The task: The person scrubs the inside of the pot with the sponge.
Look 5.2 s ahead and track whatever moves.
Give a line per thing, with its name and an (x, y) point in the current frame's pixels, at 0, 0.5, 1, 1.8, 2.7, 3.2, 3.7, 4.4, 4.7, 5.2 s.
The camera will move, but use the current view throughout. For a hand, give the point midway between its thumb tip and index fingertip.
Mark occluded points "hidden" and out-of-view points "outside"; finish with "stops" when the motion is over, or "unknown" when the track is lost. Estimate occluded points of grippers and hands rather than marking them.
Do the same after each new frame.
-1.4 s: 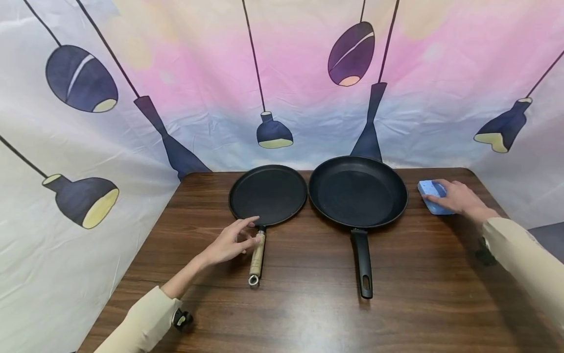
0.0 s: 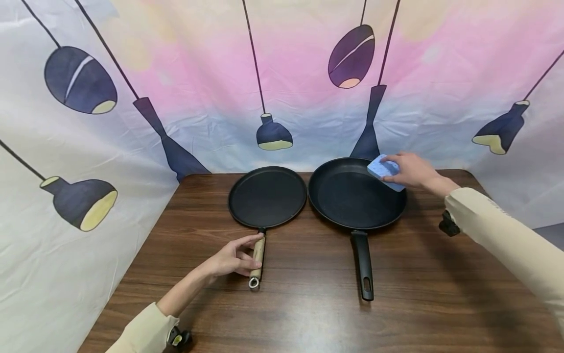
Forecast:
blue sponge: (388, 173) (332, 179) (281, 188) (284, 195) (285, 194) (281, 202) (276, 206) (249, 211) (243, 203) (251, 185)
right hand: (376, 170) (319, 177) (271, 190) (272, 195) (274, 196) (268, 202) (263, 209) (237, 215) (233, 206) (241, 187)

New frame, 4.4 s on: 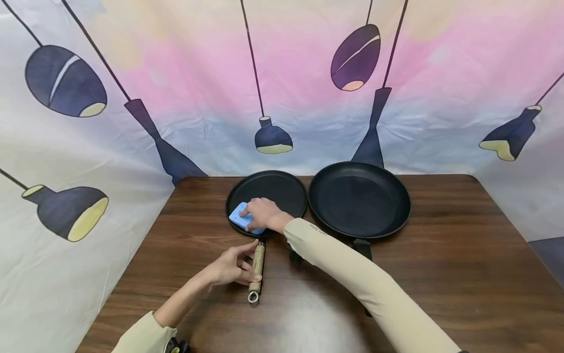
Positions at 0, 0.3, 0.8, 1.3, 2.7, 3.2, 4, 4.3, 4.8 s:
blue sponge: (247, 218) (241, 209) (249, 189) (277, 182) (259, 220) (274, 216) (244, 216) (242, 198) (263, 182)
right hand: (234, 222) (231, 212) (239, 192) (267, 183) (251, 227) (273, 220) (235, 221) (232, 200) (252, 184)

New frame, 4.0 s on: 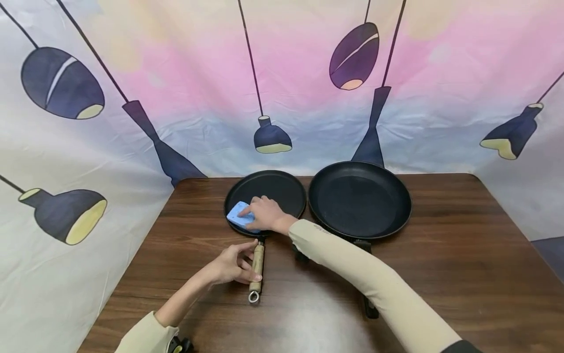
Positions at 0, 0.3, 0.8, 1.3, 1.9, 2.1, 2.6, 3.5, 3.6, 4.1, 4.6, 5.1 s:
blue sponge: (243, 217) (241, 198) (263, 182) (261, 190) (247, 208) (266, 184) (267, 192) (279, 184) (278, 186) (247, 219) (280, 190) (252, 221)
right hand: (234, 222) (231, 201) (251, 184) (252, 192) (240, 212) (256, 189) (258, 197) (272, 190) (272, 193) (243, 224) (274, 196) (249, 226)

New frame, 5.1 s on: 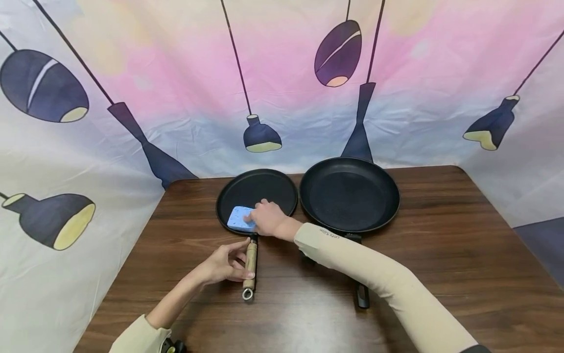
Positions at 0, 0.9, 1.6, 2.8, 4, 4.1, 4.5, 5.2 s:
blue sponge: (244, 220) (259, 211) (297, 180) (356, 166) (375, 220) (367, 221) (330, 214) (337, 169)
left hand: (245, 258) (244, 258) (269, 240) (359, 262) stops
right hand: (241, 225) (255, 216) (292, 182) (348, 168) (362, 220) (354, 223) (321, 217) (331, 171)

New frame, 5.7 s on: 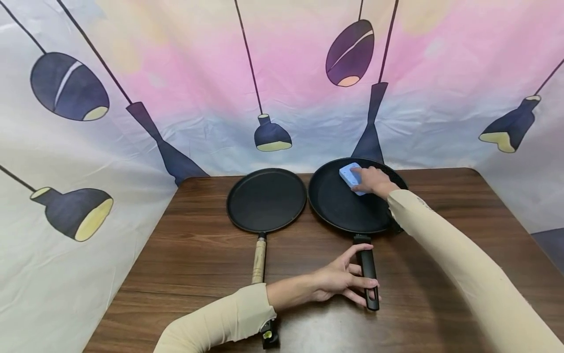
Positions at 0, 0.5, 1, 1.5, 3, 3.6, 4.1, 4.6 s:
blue sponge: (354, 178) (335, 186) (382, 172) (404, 204) (332, 186) (328, 184) (351, 168) (395, 179)
right hand: (345, 178) (327, 187) (375, 172) (400, 202) (323, 189) (324, 186) (346, 168) (387, 177)

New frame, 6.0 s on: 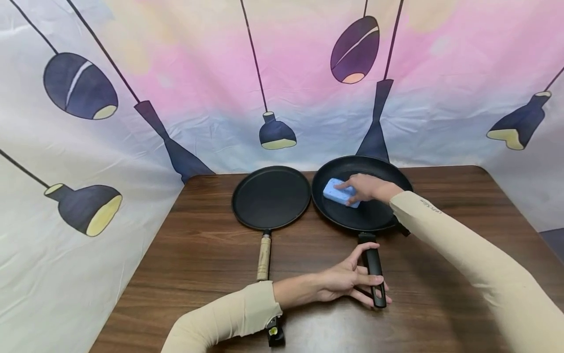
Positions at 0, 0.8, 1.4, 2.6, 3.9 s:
blue sponge: (342, 193) (344, 200) (364, 178) stops
right hand: (336, 194) (335, 203) (355, 179) stops

